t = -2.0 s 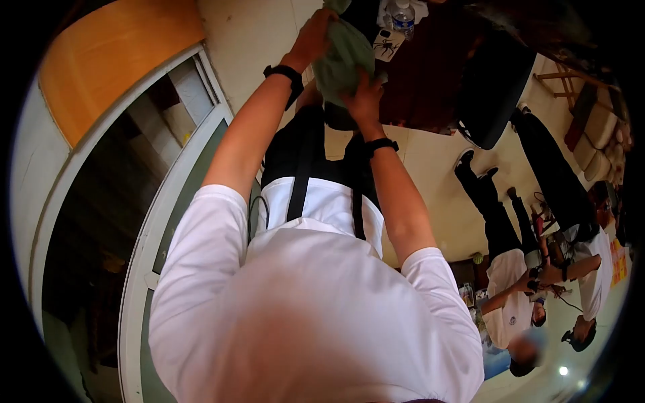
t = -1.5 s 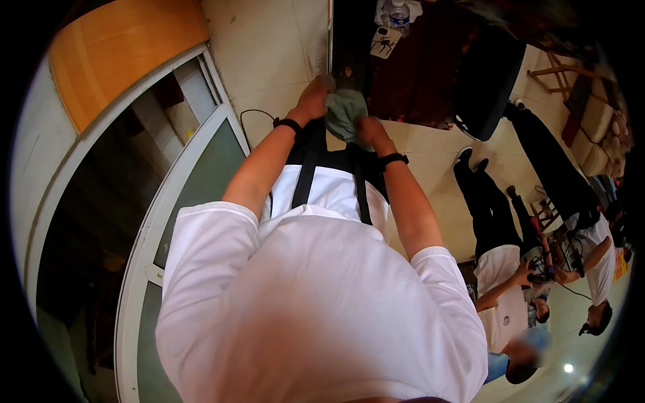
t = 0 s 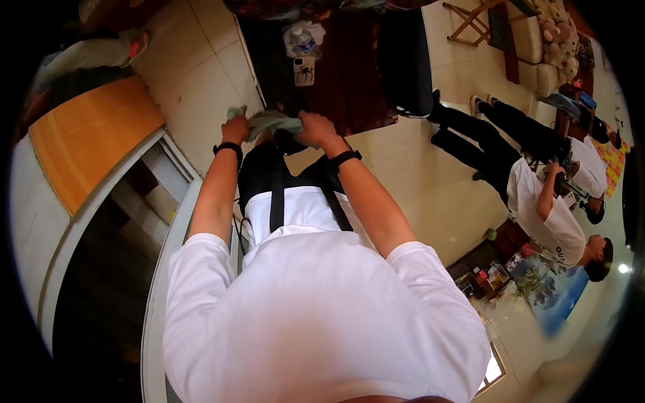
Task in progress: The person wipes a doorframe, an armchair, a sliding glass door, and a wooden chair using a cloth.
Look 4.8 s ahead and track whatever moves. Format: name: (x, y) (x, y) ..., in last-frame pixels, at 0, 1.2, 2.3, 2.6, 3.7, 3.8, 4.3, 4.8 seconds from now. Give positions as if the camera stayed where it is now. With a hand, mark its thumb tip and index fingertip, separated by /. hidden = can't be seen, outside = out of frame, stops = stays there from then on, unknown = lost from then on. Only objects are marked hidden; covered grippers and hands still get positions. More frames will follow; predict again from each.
green cloth: (270, 122) (430, 99) (427, 68) (423, 85) (431, 84) (437, 66) (435, 79) (478, 111)
left hand: (249, 130)/(243, 124) (427, 102)/(438, 86) (420, 75)/(427, 61) (419, 92)/(426, 79) (440, 91)/(420, 88) (445, 77)/(425, 66) (436, 83)/(423, 74) (473, 106)/(462, 106)
right hand: (297, 135)/(300, 121) (432, 100)/(433, 93) (427, 67)/(429, 60) (428, 93)/(430, 86) (420, 106)/(428, 92) (423, 89)/(431, 75) (442, 109)/(440, 97) (486, 114)/(487, 106)

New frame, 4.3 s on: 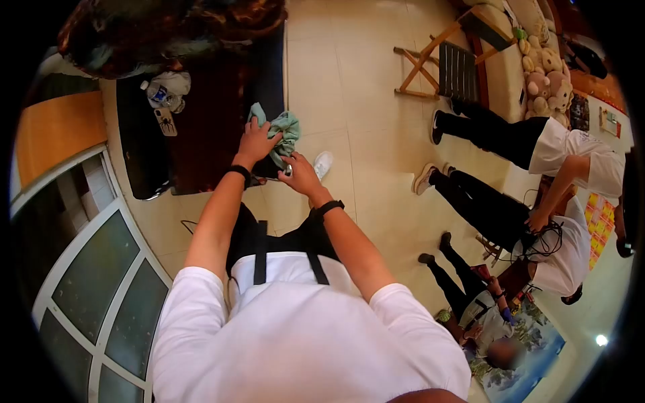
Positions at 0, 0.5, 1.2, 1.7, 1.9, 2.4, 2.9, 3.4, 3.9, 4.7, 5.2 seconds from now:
green cloth: (283, 131) (364, 178) (432, 98) (445, 48) (446, 39) outside outside outside outside outside outside
wooden folding chair with black slats: (456, 66) (456, 66) (456, 66) (456, 66) (456, 66) (456, 66) (456, 66) (456, 66) (431, 42) outside outside
left hand: (279, 136)/(268, 124) (354, 169)/(339, 169) (438, 67)/(425, 68) (433, 23)/(424, 28) (426, 16)/(414, 22) outside outside outside outside/(487, 4) outside outside
right hand: (281, 171)/(286, 155) (378, 182)/(382, 169) (445, 127)/(440, 130) (474, 76)/(468, 70) (477, 55)/(477, 51) (475, 8)/(476, 8) (475, 10)/(474, 8) (472, 7)/(474, 12) outside outside outside

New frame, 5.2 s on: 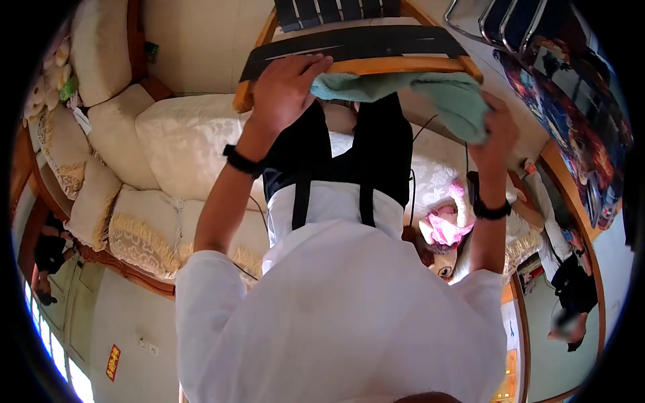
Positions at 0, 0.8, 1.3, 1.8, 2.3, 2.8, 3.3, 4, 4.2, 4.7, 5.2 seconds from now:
green cloth: (423, 94) (382, 126) (377, 134) (323, 133) (363, 124) (328, 137) (353, 120) (362, 103) (378, 109) (281, 104) (400, 89)
wooden folding chair with black slats: (348, 30) (345, 23) (344, 35) (345, 24) (341, 33) (341, 29) (328, 2) outside outside outside outside
left hand: (321, 83)/(328, 62) (317, 132)/(318, 123) (280, 147)/(280, 138) (279, 145)/(275, 140) (279, 141)/(273, 138) (280, 137)/(273, 136) (274, 101)/(255, 101) (276, 93)/(262, 83) (281, 97)/(267, 87) (269, 80)/(259, 72) (276, 78)/(262, 77)
right hand: (462, 115)/(481, 110) (405, 123)/(404, 110) (379, 133)/(387, 121) (296, 133)/(299, 119) (354, 110)/(358, 100) (324, 143)/(326, 128) (356, 102)/(368, 92) (385, 85)/(398, 82) (389, 87)/(401, 82) (280, 104)/(275, 105) (394, 89)/(411, 90)

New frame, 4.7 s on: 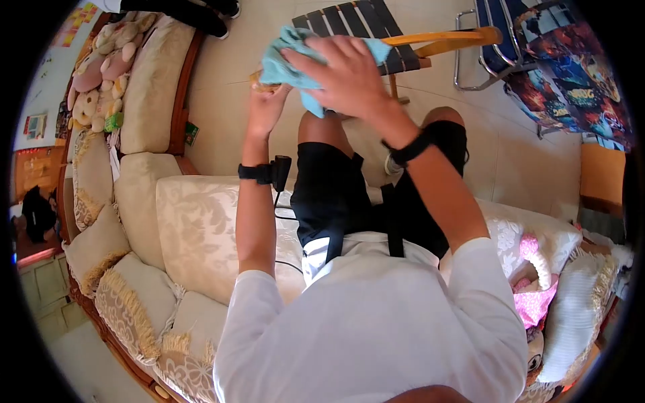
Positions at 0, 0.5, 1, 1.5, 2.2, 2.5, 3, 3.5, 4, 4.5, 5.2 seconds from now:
green cloth: (300, 62) (427, 40) (293, 75) (470, 82) (480, 110) (513, 122) (445, 94) (462, 109) (483, 97) (293, 113) (261, 121)
wooden folding chair with black slats: (368, 42) (353, 58) (375, 58) (370, 68) (383, 71) (381, 71) (372, 68) (366, 66) (362, 67) (386, 60) (398, 62)
left hand: (292, 81)/(282, 69) (300, 93)/(285, 84) (288, 94)/(274, 83) (269, 82)/(256, 61) (245, 79)/(240, 70) (237, 67)/(229, 62) (228, 72)/(215, 71) (227, 80)/(220, 80) (260, 89)/(249, 89) (316, 156)/(294, 125) (273, 131)/(264, 114)
right hand: (301, 75)/(293, 51) (422, 44)/(437, 36) (310, 97)/(298, 68) (495, 79)/(495, 61) (528, 110)/(520, 92) (560, 120)/(548, 99) (477, 73)/(468, 69) (468, 128)/(477, 132) (493, 85)/(505, 76) (246, 181)/(230, 133) (394, 103)/(419, 77)

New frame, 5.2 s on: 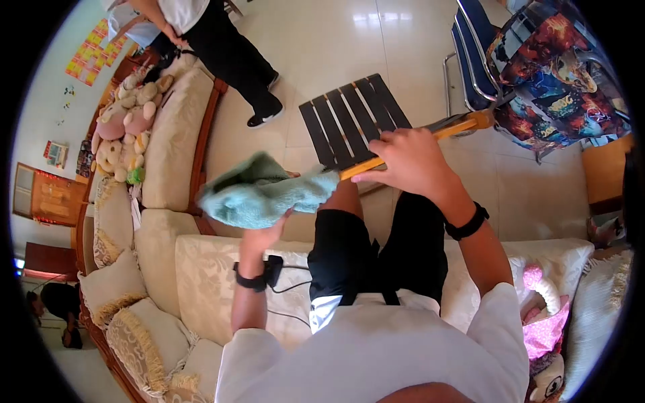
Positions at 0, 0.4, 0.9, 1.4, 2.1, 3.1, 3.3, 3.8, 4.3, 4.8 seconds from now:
green cloth: (262, 194) (310, 224) (296, 203) (299, 214) (288, 214) (296, 212) (293, 206) (306, 172) (300, 182) (313, 166)
wooden folding chair with black slats: (361, 139) (366, 149) (362, 143) (358, 147) (358, 154) (340, 166) (338, 167) (341, 163) stops
left hand: (272, 203)/(265, 189) (273, 255)/(295, 202) (302, 204)/(275, 183) (283, 207)/(274, 193) (304, 213)/(285, 201) (289, 216)/(282, 194) (299, 217)/(296, 197) (312, 195)/(306, 179) (309, 207)/(306, 189) (314, 196)/(323, 181)
right hand: (359, 175)/(382, 148) (360, 182)/(384, 156) (355, 181)/(383, 156) (357, 191)/(386, 172) (357, 195)/(389, 178) (356, 195)/(382, 174) (357, 196)/(380, 175) (355, 188)/(381, 168) (359, 195)/(379, 171) (356, 196)/(380, 169)

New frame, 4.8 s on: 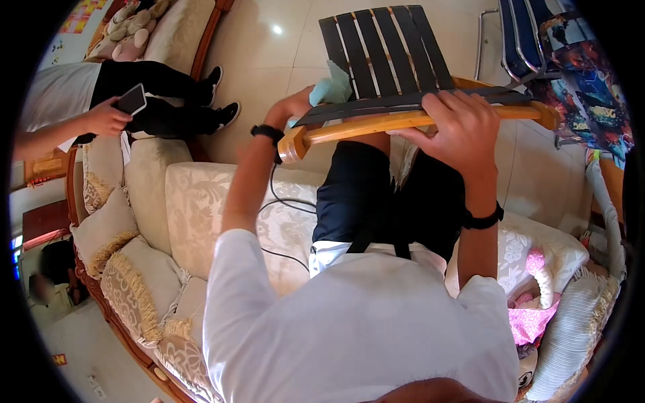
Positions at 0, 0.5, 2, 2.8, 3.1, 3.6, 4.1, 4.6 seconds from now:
green cloth: (331, 89) (308, 100) (380, 170) (496, 128) (471, 113) (478, 124) (464, 107) (473, 119)
wooden folding chair with black slats: (395, 89) (396, 86) (415, 91) (391, 112) (392, 112) (384, 117) stops
left hand: (328, 123)/(341, 107) (320, 125)/(317, 113) (386, 192)/(397, 144) (374, 169)/(393, 142) (375, 173)/(395, 147) (373, 176)/(395, 150) (370, 170)/(391, 146) (371, 171)/(393, 146)
right hand: (395, 133)/(431, 107) (396, 121)/(431, 97) (410, 171)/(412, 138) (507, 148)/(499, 125) (475, 116)/(470, 94) (493, 136)/(486, 124) (476, 110)/(471, 97) (494, 155)/(497, 131)

